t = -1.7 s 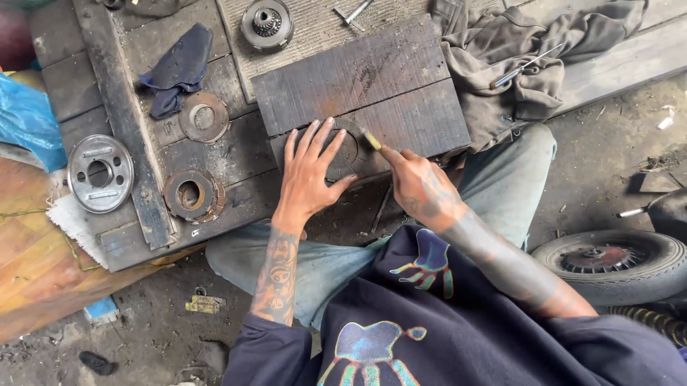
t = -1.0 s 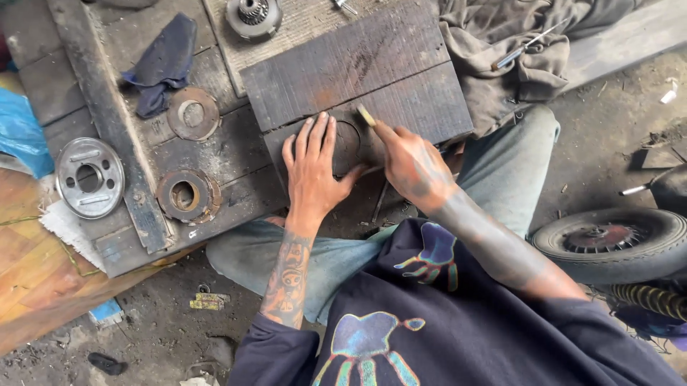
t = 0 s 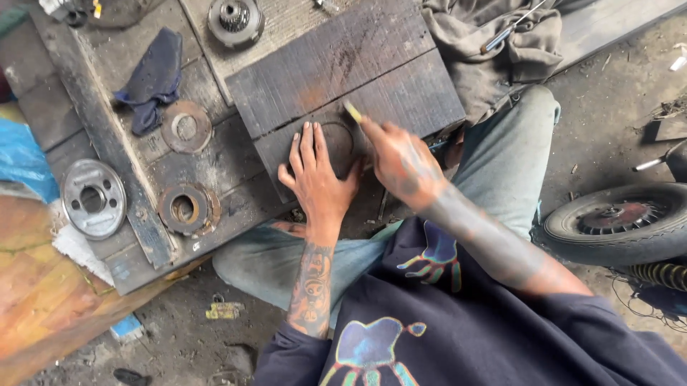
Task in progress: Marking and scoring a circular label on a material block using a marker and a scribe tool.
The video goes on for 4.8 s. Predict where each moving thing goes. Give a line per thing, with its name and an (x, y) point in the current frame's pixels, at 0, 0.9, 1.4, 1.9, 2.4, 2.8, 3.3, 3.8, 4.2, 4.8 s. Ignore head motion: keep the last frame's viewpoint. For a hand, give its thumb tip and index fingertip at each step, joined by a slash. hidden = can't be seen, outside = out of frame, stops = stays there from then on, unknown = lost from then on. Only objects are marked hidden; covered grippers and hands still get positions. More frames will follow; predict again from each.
dark flat ring (clutch friction plate): (333, 145) (333, 146) (331, 141) (336, 149) (331, 140) (328, 139) (330, 135) (330, 134) (332, 135) (338, 130)
small yellow-handled wire brush: (357, 116) (364, 118) (367, 126) (363, 118) (373, 135) (367, 122) (371, 130) (360, 110) (372, 120) (378, 118)
left hand: (363, 159)/(317, 125) (354, 163)/(320, 126) (358, 156)/(313, 126) (357, 177)/(320, 130) (365, 164)/(312, 126) (364, 156)/(308, 125) (364, 154)/(309, 126) (363, 154)/(309, 125) (354, 160)/(312, 124) (353, 166)/(313, 118)
right hand: (383, 145)/(362, 114) (393, 151)/(369, 119) (396, 159)/(375, 130) (391, 149)/(373, 126) (403, 165)/(384, 141) (391, 159)/(371, 123) (399, 165)/(379, 129) (391, 152)/(365, 110) (398, 151)/(380, 123) (406, 143)/(385, 116)

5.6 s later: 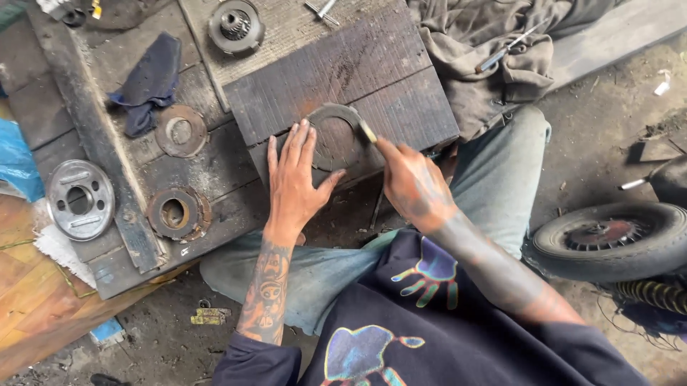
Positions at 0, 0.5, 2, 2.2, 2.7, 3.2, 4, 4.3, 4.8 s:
dark flat ring (clutch friction plate): (333, 138) (333, 126) (337, 133) (338, 133) (331, 132) (334, 131) (335, 131) (333, 128) (344, 129)
small yellow-handled wire brush: (371, 136) (375, 126) (364, 103) (362, 98) (370, 122) (359, 103) (375, 128) (374, 127) (371, 105)
left hand: (348, 172)/(314, 131) (347, 164)/(313, 131) (363, 158)/(339, 106) (363, 160)/(339, 107) (365, 154)/(327, 106) (367, 150)/(328, 109) (370, 143)/(325, 109) (370, 140)/(321, 107) (362, 161)/(329, 110)
right hand: (394, 165)/(378, 139) (401, 162)/(382, 128) (392, 142)/(371, 109) (385, 133)/(371, 101) (398, 160)/(377, 119) (382, 136)/(367, 111) (402, 163)/(384, 129) (402, 162)/(385, 131) (392, 144)/(378, 105)

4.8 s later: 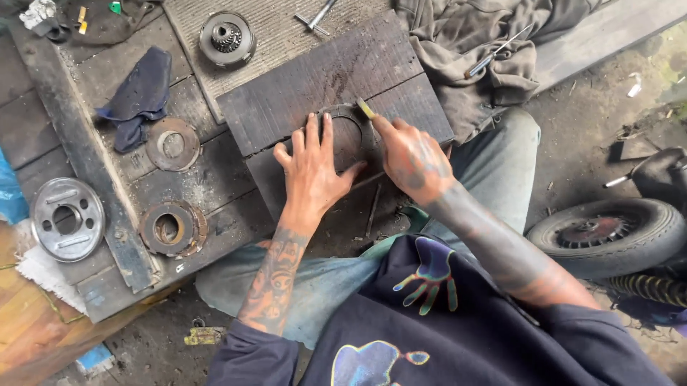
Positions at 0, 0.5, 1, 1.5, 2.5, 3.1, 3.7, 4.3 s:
dark flat ring (clutch friction plate): (342, 137) (337, 135) (337, 119) (341, 127) (344, 124) stops
small yellow-handled wire brush: (369, 113) (377, 126) (377, 111) (371, 103) (367, 94) (373, 98) (380, 127) (383, 130)
left hand: (361, 168)/(326, 119) (368, 159)/(316, 121) (369, 149)/(313, 120) (361, 149)/(340, 110) (364, 148)/(343, 107) (364, 147)/(341, 105) (372, 141)/(328, 102) (374, 135)/(323, 104)
right hand: (391, 150)/(376, 113) (400, 160)/(383, 130) (398, 147)/(384, 115) (393, 130)/(375, 106) (389, 119)/(377, 98) (397, 123)/(380, 104) (402, 160)/(390, 136) (407, 167)/(392, 137)

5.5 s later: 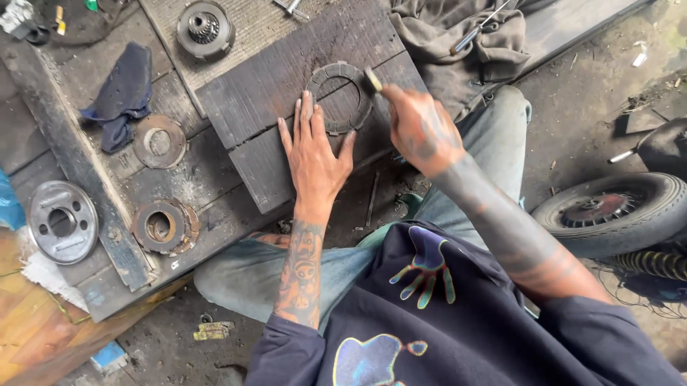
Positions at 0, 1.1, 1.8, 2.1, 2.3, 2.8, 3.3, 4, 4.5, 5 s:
dark flat ring (clutch friction plate): (339, 99) (294, 128) (232, 156) (240, 190) (234, 185) (245, 177) (263, 177) (286, 154) stops
small yellow-handled wire brush: (377, 84) (379, 144) (366, 111) (382, 90) (338, 143) (310, 31) (315, 67) (321, 120) (312, 129) (302, 125)
left hand: (355, 134)/(319, 107) (309, 133)/(281, 95) (211, 158)/(209, 137) (227, 199)/(229, 188) (227, 205)/(227, 200) (254, 199)/(256, 196) (283, 202)/(281, 194) (325, 154)/(274, 124) (319, 153)/(275, 118) (321, 155)/(277, 118)
right hand: (399, 106)/(381, 89) (407, 162)/(395, 145) (376, 104)/(376, 104) (396, 85)/(395, 84) (348, 137)/(346, 130) (322, 30)/(323, 21) (384, 35)/(384, 29) (342, 135)/(326, 117) (342, 148)/(321, 132) (332, 148)/(304, 127)

